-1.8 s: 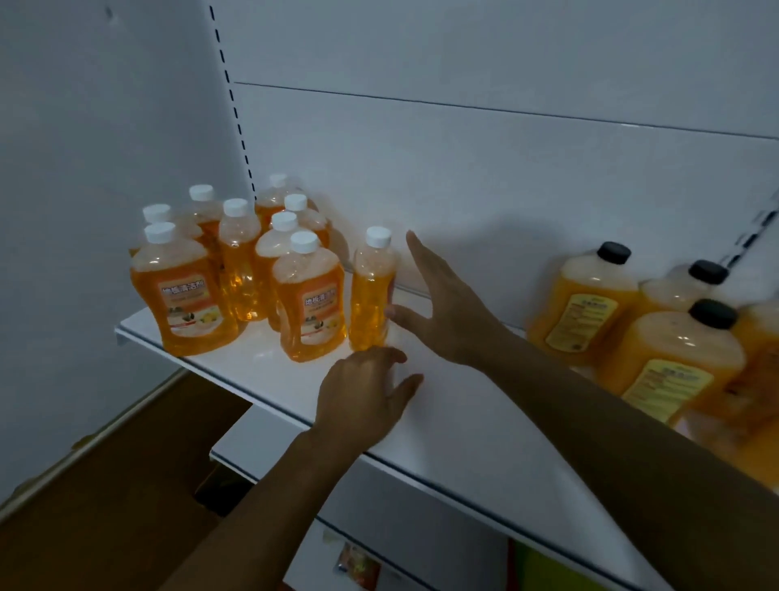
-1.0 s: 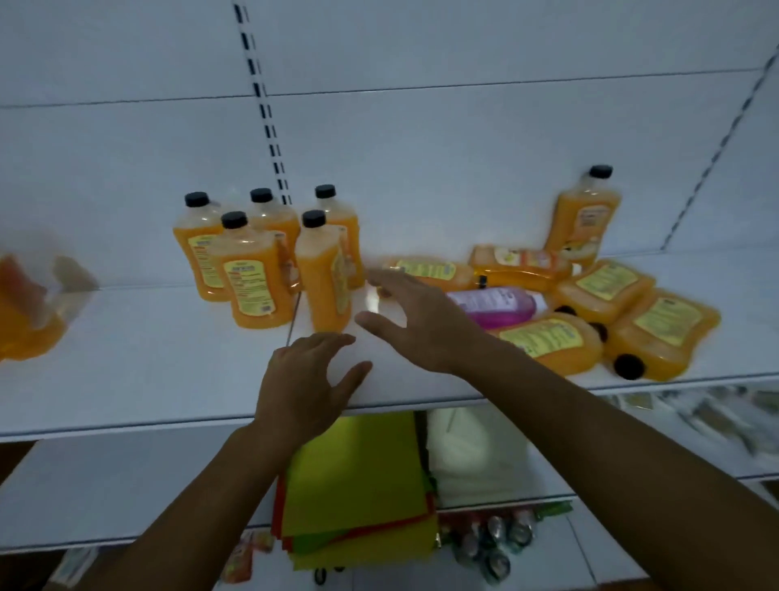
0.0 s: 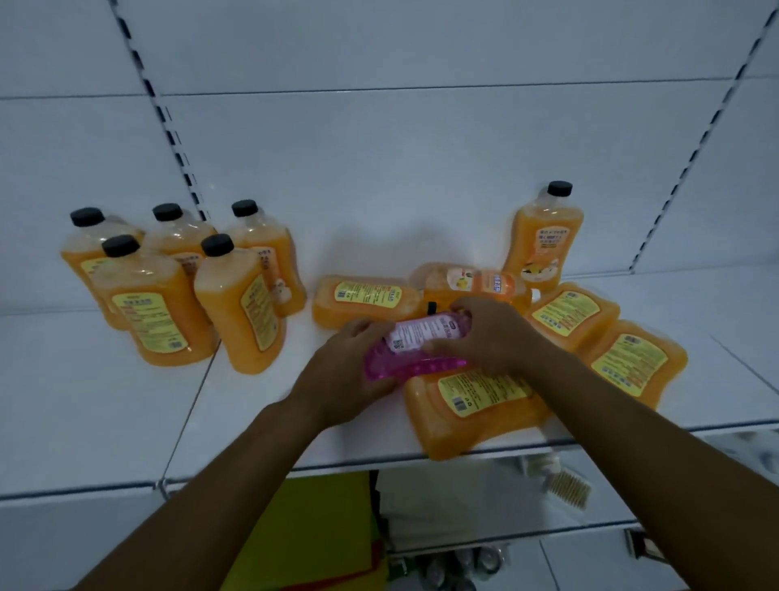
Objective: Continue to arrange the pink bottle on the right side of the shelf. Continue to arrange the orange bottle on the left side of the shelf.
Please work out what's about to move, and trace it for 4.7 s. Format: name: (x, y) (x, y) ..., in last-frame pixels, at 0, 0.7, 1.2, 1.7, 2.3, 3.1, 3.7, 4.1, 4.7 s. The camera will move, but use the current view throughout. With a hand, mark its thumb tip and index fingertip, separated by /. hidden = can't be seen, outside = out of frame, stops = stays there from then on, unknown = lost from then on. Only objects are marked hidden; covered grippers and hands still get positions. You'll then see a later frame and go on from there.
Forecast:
pink bottle with white cap: (414, 345) (288, 339) (490, 262) outside outside outside outside stops
orange bottle with black cap: (633, 364) (633, 364) (633, 364) (633, 364) (633, 364) (633, 364) (633, 364) (653, 366) (719, 376)
left hand: (408, 378)/(395, 319) (245, 365)/(257, 331) (477, 296)/(466, 268) outside outside outside (718, 353)/(671, 308) (677, 400)/(593, 341) (721, 411)/(645, 347)
right hand: (422, 345)/(444, 320) (298, 333)/(307, 231) (504, 236)/(553, 153) outside outside outside (742, 323)/(722, 283) (631, 348)/(619, 313) (702, 412)/(675, 343)

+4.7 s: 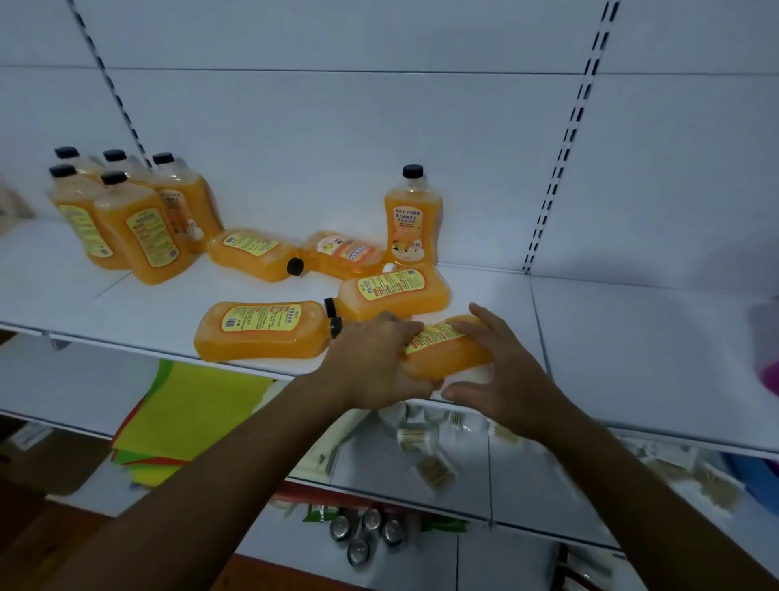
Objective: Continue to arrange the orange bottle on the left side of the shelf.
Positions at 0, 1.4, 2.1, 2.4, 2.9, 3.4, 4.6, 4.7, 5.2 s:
orange bottle with black cap: (438, 349) outside (44, 272) (38, 239) (57, 243) (31, 229) stops
orange bottle with black cap: (263, 328) (263, 328) (263, 328) (263, 328) (263, 328) (263, 328) (148, 291) (102, 277) outside
left hand: (442, 384)/(424, 322) outside (11, 237)/outside (5, 205)/(1, 190) (42, 219)/(25, 194) (88, 235)/(58, 195) (194, 318)/(181, 261) (165, 306)/(142, 252) (89, 277)/(51, 244)
right hand: (442, 387)/(452, 323) (0, 456)/(40, 391) (66, 321)/(94, 291) (58, 282)/(92, 259) (83, 294)/(99, 270) (123, 287)/(151, 262) (190, 269)/(229, 251) (147, 263)/(185, 241) (24, 248)/(38, 209)

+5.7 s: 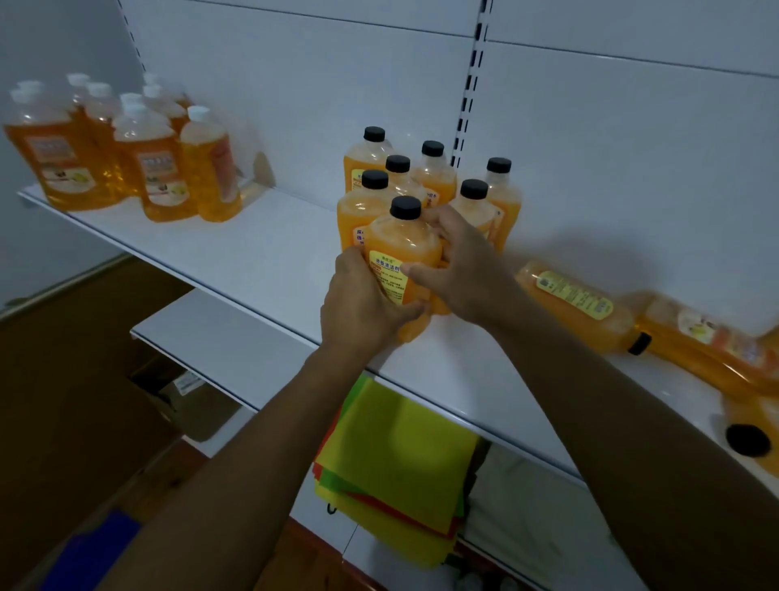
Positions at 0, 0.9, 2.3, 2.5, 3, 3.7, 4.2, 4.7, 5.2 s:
orange bottle with black cap: (579, 306) (565, 297) (513, 296) (509, 287) (507, 282) (534, 274) stops
orange bottle with black cap: (757, 433) (757, 433) (757, 433) (757, 433) (757, 433) (757, 433) outside (775, 383) (516, 322)
left hand: (429, 300)/(371, 255) (568, 344)/(559, 298) (520, 256)/(506, 227) (514, 260)/(499, 222) (505, 256)/(500, 216) (658, 338)/(663, 273) outside outside/(768, 324) (587, 294)/(550, 222)
right hand: (398, 263)/(412, 213) (576, 322)/(587, 293) (475, 339)/(505, 305) (469, 329)/(503, 295) (471, 325)/(505, 303) (643, 342)/(679, 310) outside outside (491, 378)/(503, 336)

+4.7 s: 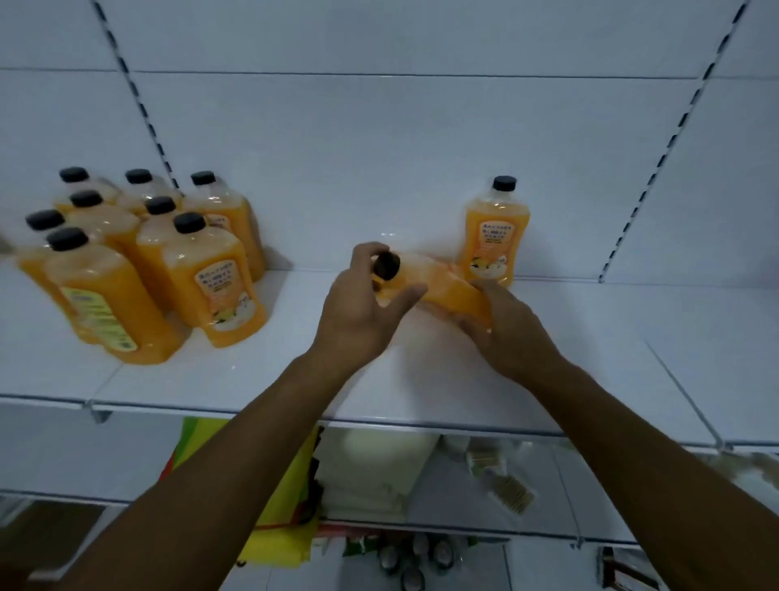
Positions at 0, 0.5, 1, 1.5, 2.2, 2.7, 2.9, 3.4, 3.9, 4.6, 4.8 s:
orange bottle with black cap: (436, 290) (194, 311) (176, 315) (184, 313) stops
clear orange bottle with white cap: (415, 277) (415, 277) (415, 277) (415, 277) (423, 275) (408, 298) (389, 317) (16, 555) outside outside outside
left hand: (425, 286)/(388, 251) (211, 269)/(163, 220) (165, 307)/(126, 242) (219, 278)/(204, 249) (406, 296)/(397, 260) (384, 323)/(372, 272) (369, 341)/(343, 293) outside/(8, 566) outside outside outside
right hand: (451, 313)/(469, 279) (196, 366)/(228, 325) (211, 361)/(221, 330) (263, 339)/(280, 312) (453, 292)/(471, 267) (427, 329)/(449, 292) (411, 337)/(431, 312) outside/(67, 409) outside outside outside

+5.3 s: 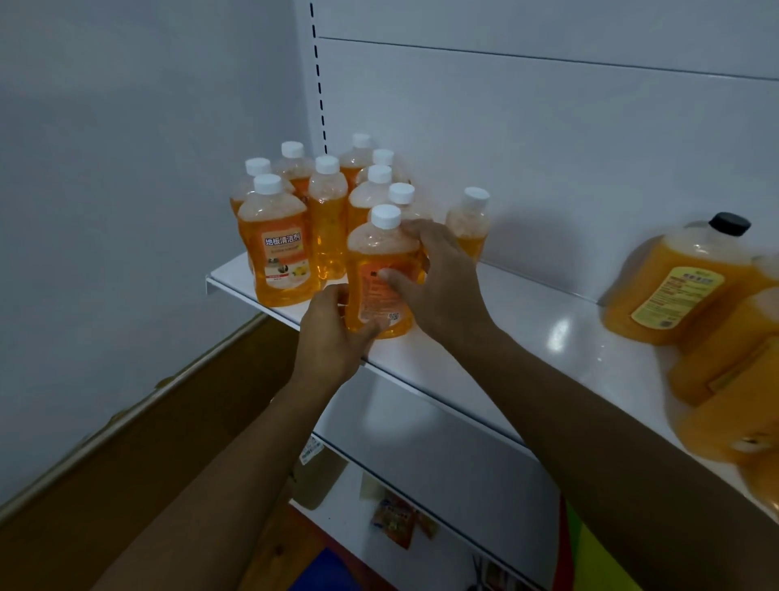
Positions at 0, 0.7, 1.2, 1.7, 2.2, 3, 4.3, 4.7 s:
left hand: (384, 315)/(357, 287) (484, 440)/(460, 392) outside outside outside outside outside outside
right hand: (382, 267)/(401, 226) (487, 381)/(503, 313) outside outside outside outside outside outside

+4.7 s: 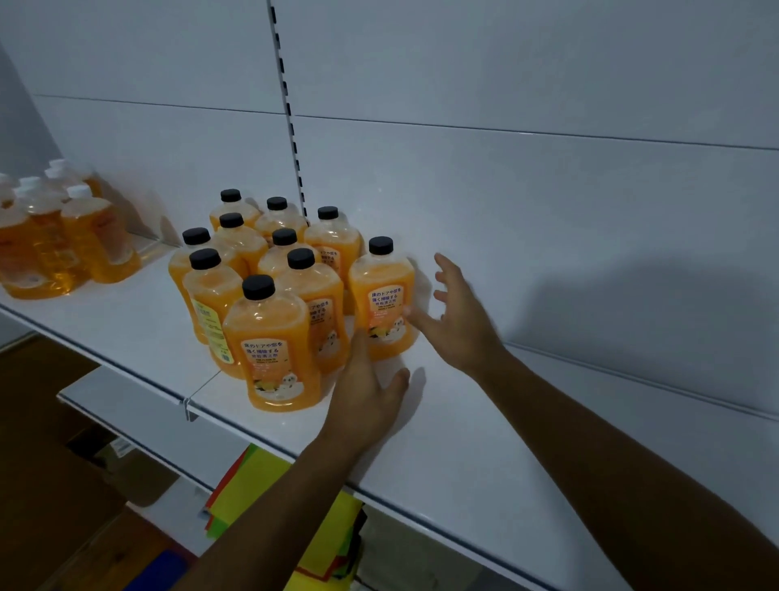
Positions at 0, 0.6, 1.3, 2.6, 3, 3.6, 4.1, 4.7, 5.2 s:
orange bottle with black cap: (273, 347) (273, 347) hidden (275, 348) (343, 355) (667, 377) (691, 373) (674, 369) (674, 369)
orange bottle with black cap: (383, 301) (450, 310) (679, 339) (692, 310) stops
left hand: (414, 360)/(380, 310) (444, 343)/(428, 319) (653, 368)/(639, 337) (287, 380)/(243, 349) (348, 391)/(326, 360) (629, 404)/(602, 367) (644, 400)/(621, 367) (567, 400)/(534, 358) (330, 349)/(302, 333)
right hand: (400, 305)/(436, 254) (450, 304)/(476, 261) (676, 334)/(720, 292) (287, 339)/(304, 281) (351, 337)/(364, 289) (674, 363)/(711, 328) (698, 362)/(734, 334) (626, 337)/(685, 287) (356, 302)/(374, 256)

